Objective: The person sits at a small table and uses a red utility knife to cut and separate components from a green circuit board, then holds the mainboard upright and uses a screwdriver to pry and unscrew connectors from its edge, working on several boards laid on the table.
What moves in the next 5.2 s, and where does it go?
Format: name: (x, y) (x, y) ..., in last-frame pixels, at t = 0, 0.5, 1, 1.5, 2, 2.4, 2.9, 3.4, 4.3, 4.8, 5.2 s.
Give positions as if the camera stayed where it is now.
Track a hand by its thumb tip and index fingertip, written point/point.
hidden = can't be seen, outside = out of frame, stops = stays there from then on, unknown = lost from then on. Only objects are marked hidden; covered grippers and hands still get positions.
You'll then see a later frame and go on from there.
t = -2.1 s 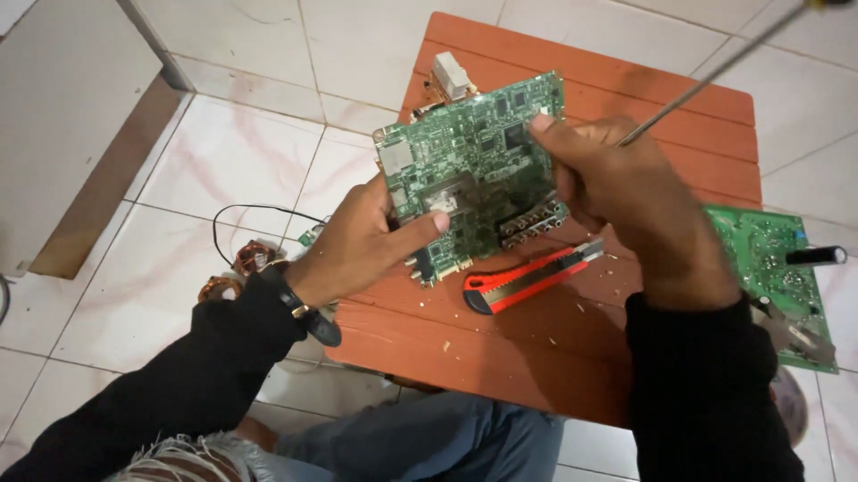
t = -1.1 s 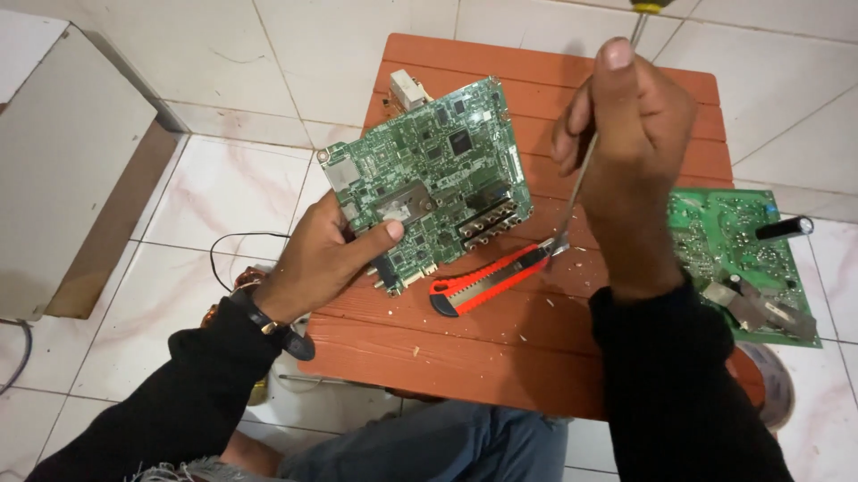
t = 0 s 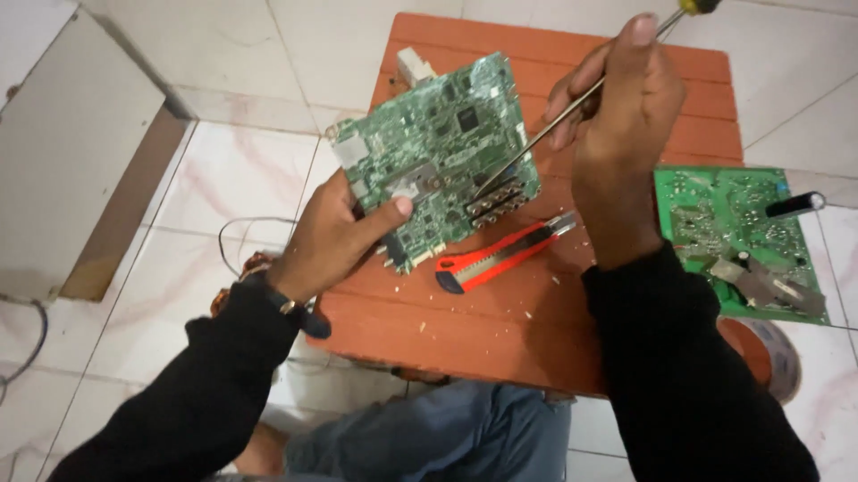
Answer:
long screwdriver with black and yellow handle: (637, 52) (624, 45) (612, 48) (565, 71) (559, 73) (530, 65) (573, 46) (606, 47) (608, 56) (688, 24) (704, 7)
right hand: (649, 41)/(583, 88) (620, 38)/(568, 93) (594, 47)/(542, 104) (548, 73)/(505, 127) (532, 80)/(498, 138) (481, 104)/(478, 147) (526, 79)/(494, 114) (551, 65)/(515, 108) (528, 76)/(511, 118) (627, 13)/(588, 100) (657, 4)/(627, 84)

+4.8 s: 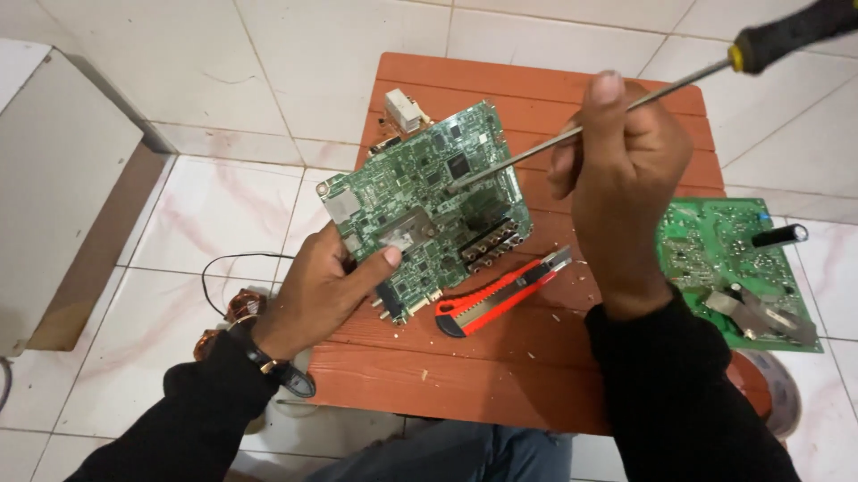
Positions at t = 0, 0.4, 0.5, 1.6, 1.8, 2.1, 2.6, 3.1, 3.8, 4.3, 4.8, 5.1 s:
long screwdriver with black and yellow handle: (662, 92) (675, 76) (676, 70) (631, 77) (613, 80) (591, 89) (574, 95) (563, 81) (599, 107) (636, 161) (613, 178) (600, 179)
right hand: (606, 82)/(574, 157) (632, 72)/(608, 141) (634, 69)/(606, 140) (592, 88)/(567, 149) (571, 97)/(558, 158) (546, 112)/(539, 168) (532, 123)/(528, 174) (526, 111)/(521, 165) (521, 140)/(542, 191) (551, 130)/(559, 210) (521, 161)/(555, 230) (509, 159)/(543, 227)

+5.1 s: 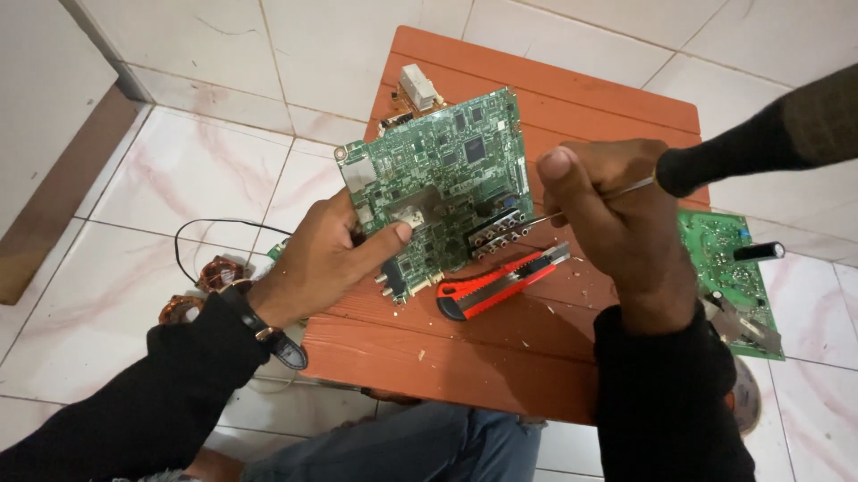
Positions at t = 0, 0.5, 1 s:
long screwdriver with black and yellow handle: (634, 186) (633, 138) (596, 94)
right hand: (548, 154)/(567, 226) (566, 112)/(556, 190) (537, 95)/(532, 174)

